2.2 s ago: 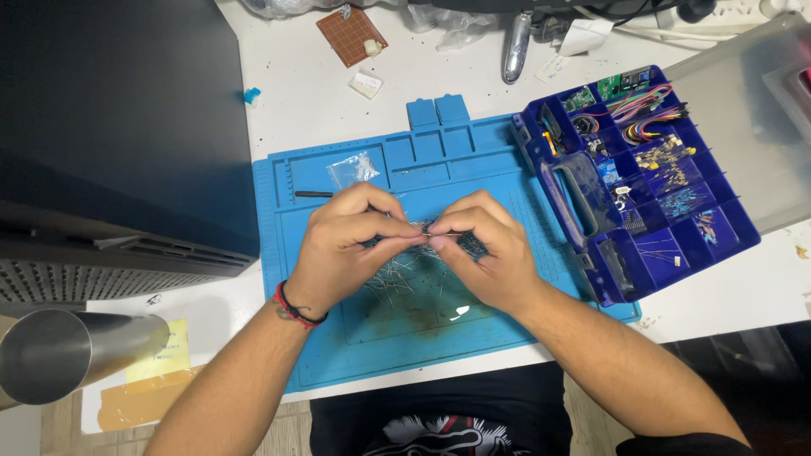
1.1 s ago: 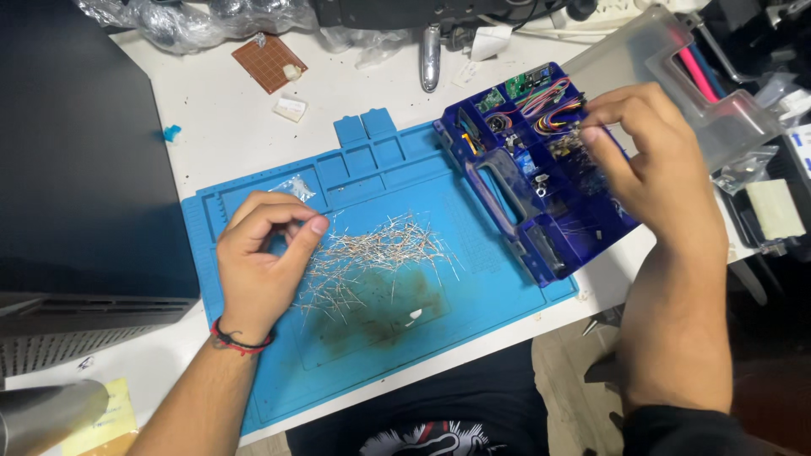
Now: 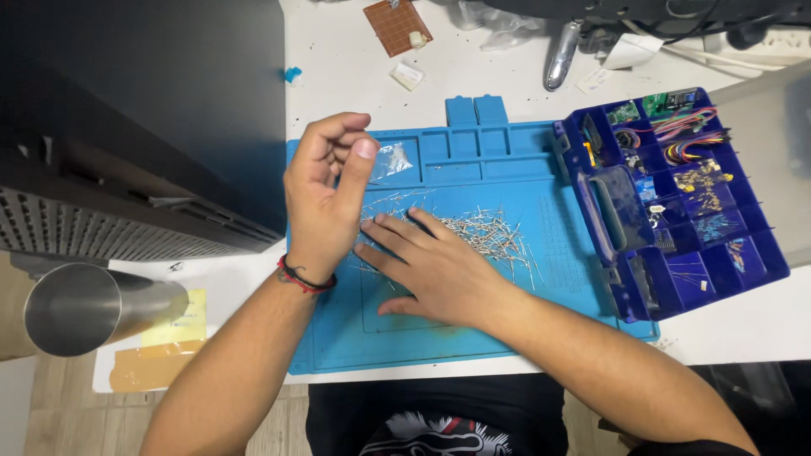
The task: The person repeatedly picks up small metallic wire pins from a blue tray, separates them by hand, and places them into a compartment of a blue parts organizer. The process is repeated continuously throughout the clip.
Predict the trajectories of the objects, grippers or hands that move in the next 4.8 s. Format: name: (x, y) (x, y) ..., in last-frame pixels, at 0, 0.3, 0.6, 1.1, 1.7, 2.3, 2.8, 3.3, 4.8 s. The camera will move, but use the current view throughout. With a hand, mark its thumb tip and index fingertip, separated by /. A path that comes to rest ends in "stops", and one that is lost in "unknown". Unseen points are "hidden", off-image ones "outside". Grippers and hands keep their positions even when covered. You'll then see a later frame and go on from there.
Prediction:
thin metal wire pin: hidden hidden hidden hidden (446, 202) (459, 213) (460, 217) (461, 218) (463, 226)
left hand: (365, 142)/(365, 120) (379, 182)/(376, 159) (380, 201)/(380, 205) (397, 201)/(390, 205) (426, 216)/(429, 215) (447, 209)/(456, 209) (454, 216)/(457, 219) (456, 217)/(460, 218) (461, 226)/(465, 223)
right hand: (377, 313)/(360, 248) (390, 288)/(395, 253) (462, 208)/(449, 187) (438, 214)/(433, 191) (458, 201)/(458, 198) (465, 212)/(465, 212) (464, 215)/(464, 211) (466, 216)/(467, 214) (466, 225)/(470, 224)

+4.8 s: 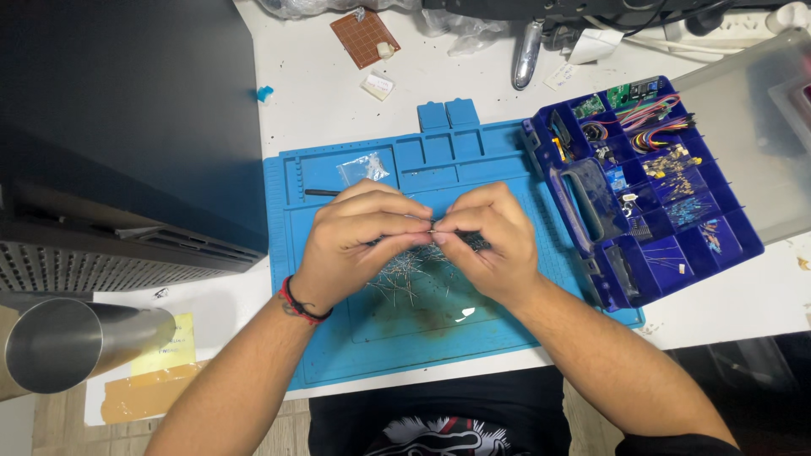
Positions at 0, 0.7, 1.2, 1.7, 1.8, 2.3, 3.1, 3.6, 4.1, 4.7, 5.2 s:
thin metal wire pin: (432, 231) (434, 236) (429, 230) (434, 233) (435, 233) (437, 231) (548, 259) (717, 158) hidden hidden hidden
left hand: (428, 231)/(431, 227) (427, 234)/(432, 235) (426, 234)/(426, 230) (427, 234)/(428, 234) (426, 232)/(427, 235) (424, 231)/(428, 236) (417, 237)/(426, 222) (438, 239)/(437, 229) (356, 186)/(387, 165) (383, 213)/(382, 214) (381, 200)/(380, 208)
right hand: (436, 229)/(440, 227) (439, 234)/(443, 233) (449, 229)/(452, 224) (448, 229)/(449, 227) (449, 230)/(452, 228) (447, 228)/(453, 228) (593, 255)/(571, 262) (745, 152)/(735, 163) (696, 180)/(726, 184) (448, 237)/(439, 256) (456, 219)/(447, 222)

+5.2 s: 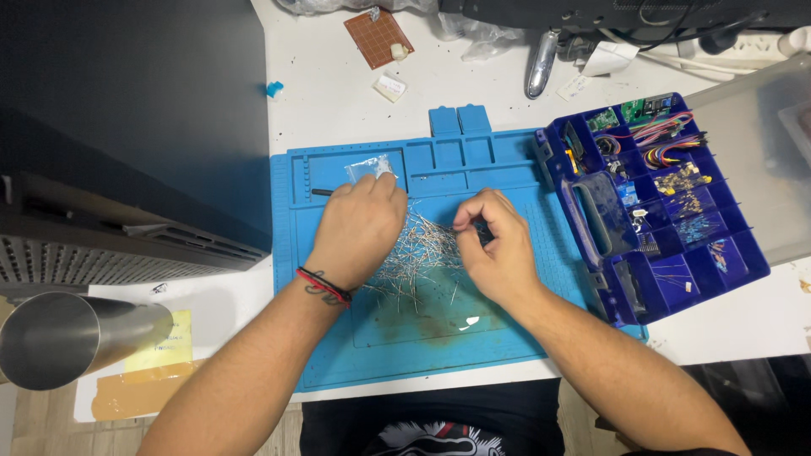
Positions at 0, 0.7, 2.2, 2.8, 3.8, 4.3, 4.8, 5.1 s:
thin metal wire pin: hidden (432, 227) (450, 236) (453, 235) (452, 232) (632, 205) hidden hidden
left hand: (391, 202)/(389, 210) (429, 230)/(411, 227) (439, 240)/(445, 241) (433, 235)/(445, 234) (440, 235)/(444, 238) (442, 243)/(445, 231) (428, 221)/(435, 211) (381, 223)/(404, 208)
right hand: (468, 225)/(459, 228) (436, 231)/(436, 225) (454, 241)/(455, 238) (449, 241)/(452, 228) (461, 234)/(461, 231) (640, 209)/(638, 208) (712, 169)/(723, 139) (550, 239)/(563, 201)

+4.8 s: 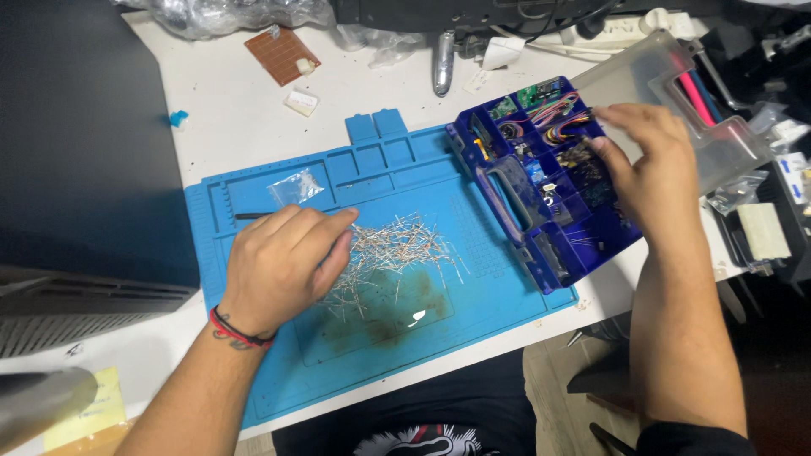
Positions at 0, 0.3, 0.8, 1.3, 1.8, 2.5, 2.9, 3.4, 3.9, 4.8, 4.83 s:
thin metal wire pin: hidden hidden hidden (362, 238) (366, 241) (367, 238) (369, 236) (368, 241) (438, 237) hidden hidden
left hand: (345, 227)/(351, 217) (302, 237)/(324, 219) (300, 258)/(311, 246) (351, 245)/(343, 243) (348, 239)/(357, 241) (352, 240)/(354, 240) (347, 237)/(353, 235) (362, 247)/(363, 236) (366, 250)/(359, 230) (357, 242)/(349, 231) (356, 241)/(348, 230)
right hand: (594, 140)/(597, 113) (462, 225)/(468, 187) (368, 261)/(363, 246) (371, 238)/(369, 236) (376, 241)/(374, 239) (377, 240)/(379, 236) (379, 238)/(379, 229) (374, 239)/(375, 235) (446, 228)/(466, 231) (523, 192)/(523, 173) (502, 205)/(502, 184)

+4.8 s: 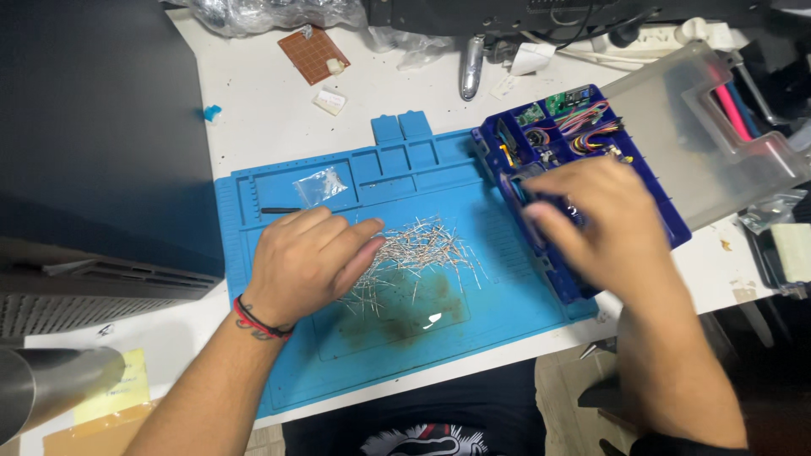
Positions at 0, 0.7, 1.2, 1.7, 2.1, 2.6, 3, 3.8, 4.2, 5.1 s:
left hand: (380, 238)/(373, 227) (341, 209)/(334, 201) (374, 240)/(377, 226) (376, 233)/(378, 231) (380, 232)/(388, 229) (383, 234)/(389, 234) (384, 238)/(391, 239) (388, 239)/(395, 237) (382, 238)/(389, 238) (381, 232)/(390, 233)
right hand: (527, 210)/(528, 188) (377, 260)/(377, 250) (395, 231)/(389, 228) (397, 230)/(395, 226) (397, 234)/(399, 235) (398, 238)/(400, 235) (398, 241)/(399, 237) (401, 239)/(402, 233) stops

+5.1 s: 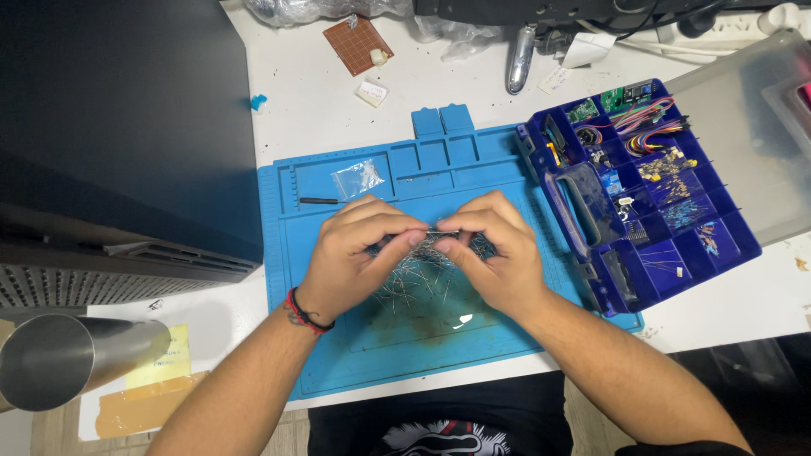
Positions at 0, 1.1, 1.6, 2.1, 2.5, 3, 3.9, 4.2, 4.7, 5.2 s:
thin metal wire pin: (433, 232) (432, 232) (432, 234) (430, 236) (519, 231) (686, 154) hidden hidden hidden hidden
left hand: (419, 230)/(428, 231) (424, 235)/(431, 230) (424, 236)/(431, 230) (422, 236)/(429, 234) (419, 232)/(426, 232) (427, 235)/(426, 238) (357, 197)/(365, 191) (372, 207)/(379, 205) (412, 236)/(417, 229) (410, 230)/(419, 231)
right hand: (435, 241)/(439, 227) (435, 233)/(436, 230) (437, 232)/(436, 232) (432, 237)/(432, 232) (527, 230)/(538, 233) (698, 155)/(696, 156) (425, 261)/(418, 232) (427, 254)/(429, 248) (434, 233)/(432, 232) (441, 233)/(442, 232)

